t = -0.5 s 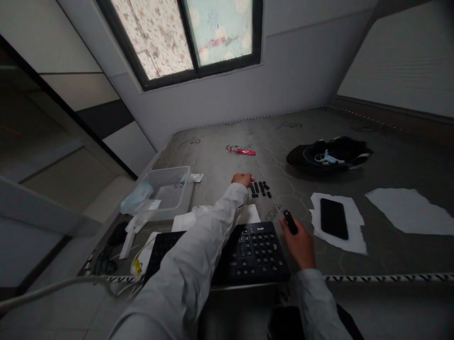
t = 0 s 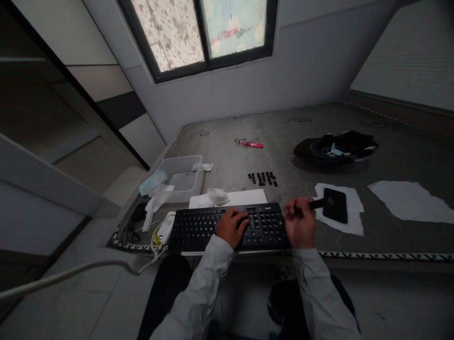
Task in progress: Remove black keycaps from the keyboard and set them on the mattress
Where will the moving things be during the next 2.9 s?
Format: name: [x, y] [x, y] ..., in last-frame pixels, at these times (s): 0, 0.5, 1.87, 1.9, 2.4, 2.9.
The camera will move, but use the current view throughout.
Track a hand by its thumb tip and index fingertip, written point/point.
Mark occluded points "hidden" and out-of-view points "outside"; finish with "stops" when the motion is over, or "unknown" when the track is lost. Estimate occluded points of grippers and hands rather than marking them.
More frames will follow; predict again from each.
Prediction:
black keycap prying tool: [312, 205] [272, 202] [272, 220] [273, 218] [251, 212] [260, 207]
left hand: [248, 220]/[249, 216] [249, 225]/[251, 218] [245, 219]/[247, 217] [244, 218]/[246, 216] [239, 216]/[240, 213] [247, 222]/[241, 213]
right hand: [303, 199]/[300, 208] [267, 197]/[266, 209] [256, 207]/[258, 222] [256, 207]/[258, 222] [245, 214]/[246, 218] [259, 209]/[255, 209]

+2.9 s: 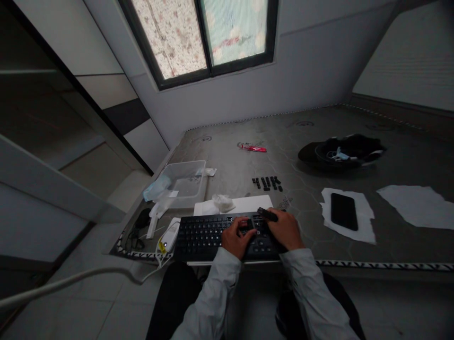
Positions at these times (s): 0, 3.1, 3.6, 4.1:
black keycap prying tool: [267, 214] [317, 210] [317, 209] [321, 209]
right hand: [266, 216]/[262, 216] [306, 202]/[301, 210] [306, 202]/[302, 210] [310, 201]/[306, 209]

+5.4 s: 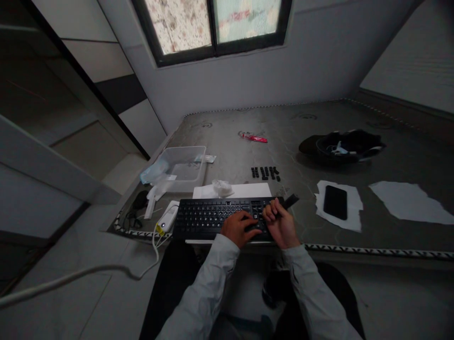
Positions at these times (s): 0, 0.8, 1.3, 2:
black keycap prying tool: [287, 204] [271, 214] [269, 234] [259, 217]
left hand: [262, 233]/[258, 222] [249, 226]/[256, 224] [252, 223]/[255, 223] [247, 217]/[251, 215]
right hand: [275, 199]/[277, 214] [261, 208]/[262, 222] [255, 224]/[251, 232] [258, 218]/[252, 214]

